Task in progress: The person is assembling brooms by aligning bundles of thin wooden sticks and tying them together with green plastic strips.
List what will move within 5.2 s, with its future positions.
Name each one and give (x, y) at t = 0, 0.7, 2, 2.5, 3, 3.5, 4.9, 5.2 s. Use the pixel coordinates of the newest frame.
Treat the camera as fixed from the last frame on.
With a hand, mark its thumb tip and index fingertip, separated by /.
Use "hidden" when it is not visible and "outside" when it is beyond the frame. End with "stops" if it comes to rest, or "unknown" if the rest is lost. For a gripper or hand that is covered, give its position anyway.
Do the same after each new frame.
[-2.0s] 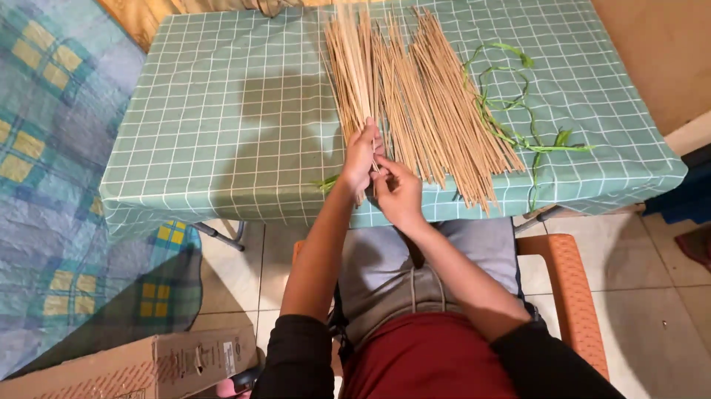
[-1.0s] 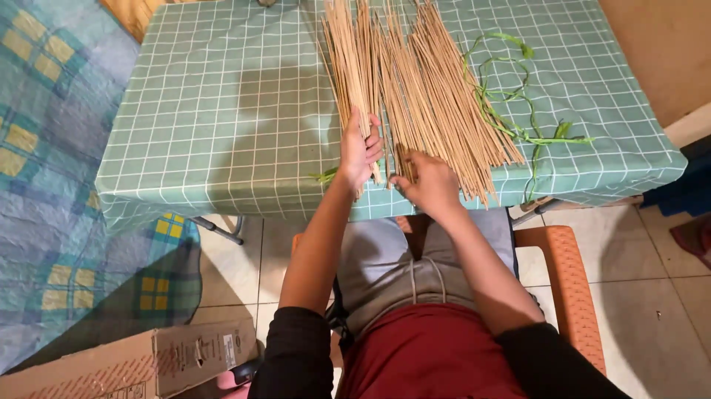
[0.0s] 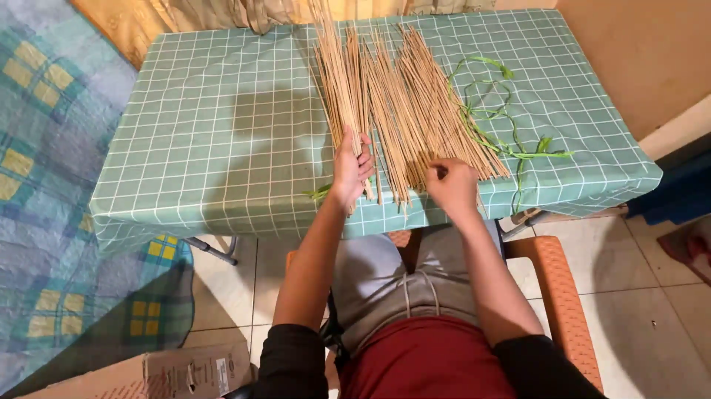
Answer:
left hand: (343, 126)/(367, 142) (364, 126)/(379, 138) (335, 127)/(362, 140) (340, 127)/(362, 142) (342, 127)/(363, 140) (360, 126)/(374, 140) (348, 127)/(367, 142) (348, 127)/(367, 142)
right hand: (431, 170)/(428, 166) (377, 183)/(387, 156) (377, 186)/(379, 178) (424, 173)/(427, 158) (458, 146)/(467, 129) (375, 185)/(378, 172) (420, 174)/(425, 157) (425, 166)/(425, 153)

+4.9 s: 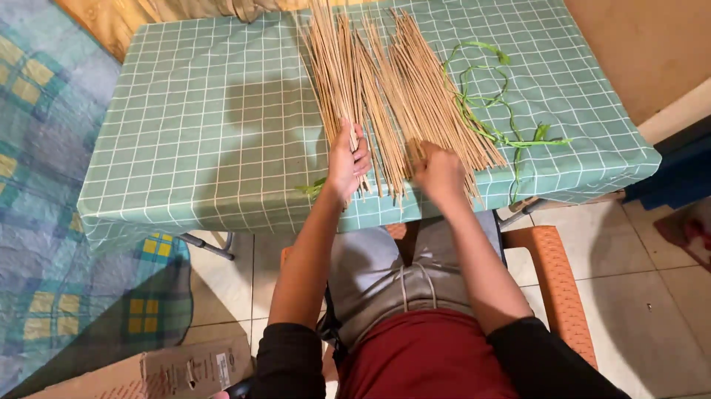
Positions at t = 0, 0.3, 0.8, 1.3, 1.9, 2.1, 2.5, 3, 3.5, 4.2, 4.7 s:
small bunch of wooden sticks: hidden (399, 95) (414, 86) (349, 95) hidden hidden hidden hidden hidden hidden hidden
left hand: (340, 119)/(360, 135) (340, 120)/(359, 135) (339, 119)/(361, 134) (364, 122)/(371, 138) (358, 124)/(366, 140) (351, 123)/(360, 133) (347, 122)/(363, 134) (333, 120)/(361, 134) (340, 119)/(361, 135) stops
right hand: (415, 166)/(420, 148) (421, 157)/(420, 144) (428, 149)/(435, 131) (377, 177)/(376, 157) (373, 203)/(373, 173) (375, 212)/(378, 190) (364, 202)/(376, 190) (374, 182)/(388, 176) (401, 176)/(401, 156) (445, 147)/(446, 130) (420, 169)/(425, 143)

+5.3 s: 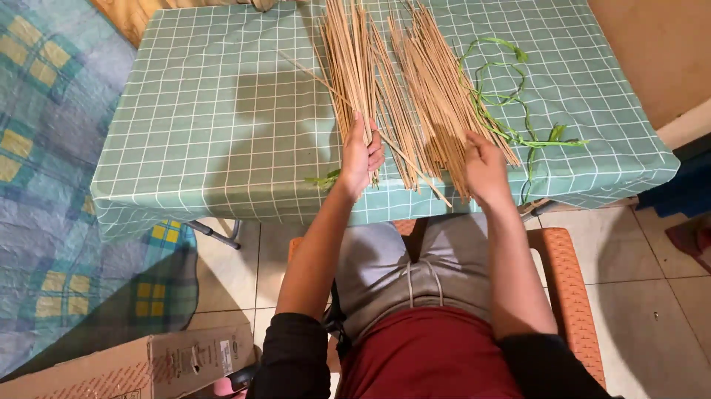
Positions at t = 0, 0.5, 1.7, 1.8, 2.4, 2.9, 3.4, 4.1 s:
bundle of thin wooden sticks: (358, 84) (356, 81) (346, 85) (350, 84) (352, 81) (355, 77) (356, 90) (353, 141)
left hand: (353, 113)/(373, 127) (355, 112)/(377, 125) (369, 113)/(380, 138) (368, 114)/(379, 131) (350, 111)/(377, 129) (379, 118)/(368, 130) (357, 136)/(378, 146) (352, 211)/(371, 231)
right hand: (472, 147)/(463, 128) (432, 162)/(439, 129) (395, 169)/(394, 171) (407, 169)/(408, 162) (451, 150)/(450, 147) (377, 158)/(378, 154) (496, 156)/(496, 157) (534, 232)/(532, 228)

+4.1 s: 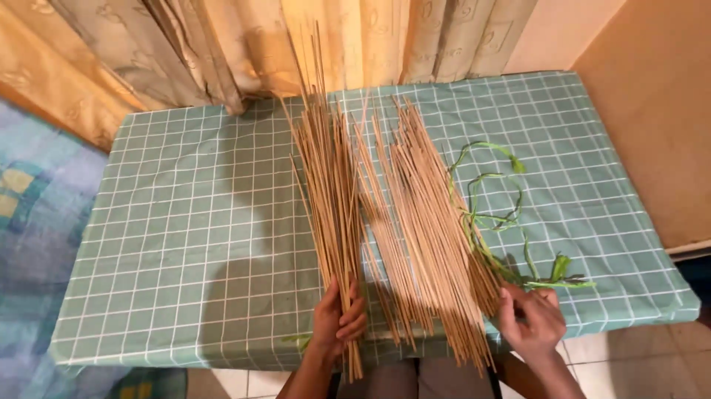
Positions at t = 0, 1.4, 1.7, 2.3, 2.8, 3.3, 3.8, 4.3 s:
bundle of thin wooden sticks: (333, 211) (345, 124) (343, 123) (345, 126) (335, 132) (330, 135) (329, 135) (346, 133)
pair of thin wooden sticks: hidden (443, 115) (453, 96) (382, 132) (313, 132) hidden hidden hidden
left hand: (335, 278)/(353, 297) (340, 158)/(362, 173) (341, 161)/(363, 175) (353, 159)/(368, 167) (358, 159)/(365, 180) (348, 159)/(359, 177) (346, 160)/(359, 183) (356, 164)/(367, 181)
right hand: (506, 293)/(504, 289) (464, 170)/(469, 177) (462, 178)/(462, 172) (397, 208)/(390, 202) (371, 226)/(372, 207) (391, 282)/(392, 272) (376, 238)/(400, 237) (367, 231)/(375, 228)

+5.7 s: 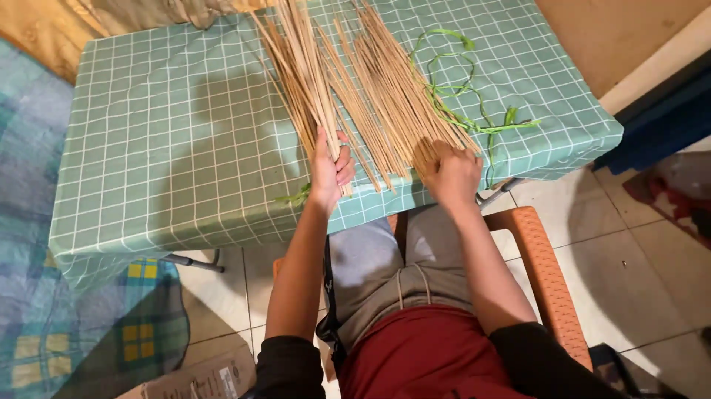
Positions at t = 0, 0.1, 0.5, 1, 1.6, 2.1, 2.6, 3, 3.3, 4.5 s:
bundle of thin wooden sticks: (318, 91) (318, 89) (316, 85) (317, 84) (323, 103) (306, 101) (319, 99) (314, 94) (315, 89) (311, 88)
left hand: (317, 127)/(345, 139) (318, 127)/(346, 139) (318, 127)/(347, 138) (339, 129)/(350, 142) (353, 136)/(353, 141) (314, 128)/(339, 138) (314, 131)/(344, 144) (315, 130)/(340, 144) (319, 131)/(341, 146) (327, 130)/(344, 144)
right hand: (434, 162)/(436, 146) (437, 162)/(436, 146) (448, 151)/(447, 135) (371, 159)/(372, 136) (352, 185)/(358, 168) (366, 226)/(374, 215) (355, 204)/(362, 198) (379, 175)/(383, 168) (392, 170)/(399, 170) (373, 186)/(365, 187)

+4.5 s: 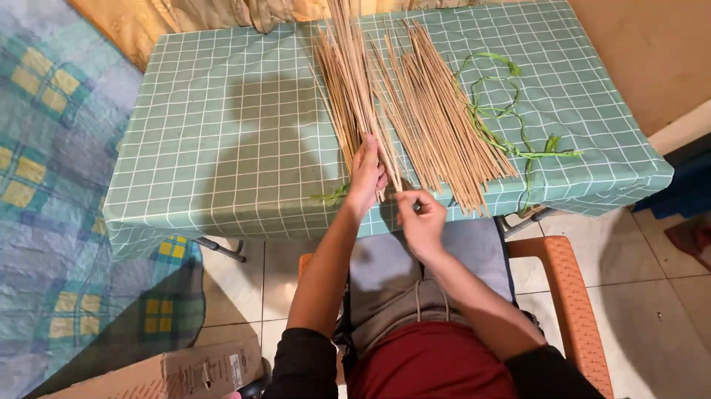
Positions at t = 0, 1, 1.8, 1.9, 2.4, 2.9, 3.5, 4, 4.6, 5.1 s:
small bunch of wooden sticks: hidden hidden hidden hidden hidden hidden hidden (411, 117) (419, 115) (459, 96)
left hand: (369, 136)/(382, 151) (385, 140)/(384, 150) (396, 148)/(390, 151) (395, 143)/(388, 148) (374, 135)/(381, 147) (382, 137)/(389, 148) (376, 131)/(383, 165) (379, 133)/(384, 163) (378, 136)/(385, 160) (377, 131)/(383, 167)
right hand: (405, 194)/(398, 194) (396, 177)/(395, 183) (389, 183)/(390, 185) (385, 184)/(388, 185) (383, 205)/(398, 196) (384, 209)/(394, 198) (413, 179)/(422, 161) (442, 160)/(447, 147) (450, 168)/(451, 151) (465, 164)/(473, 143)

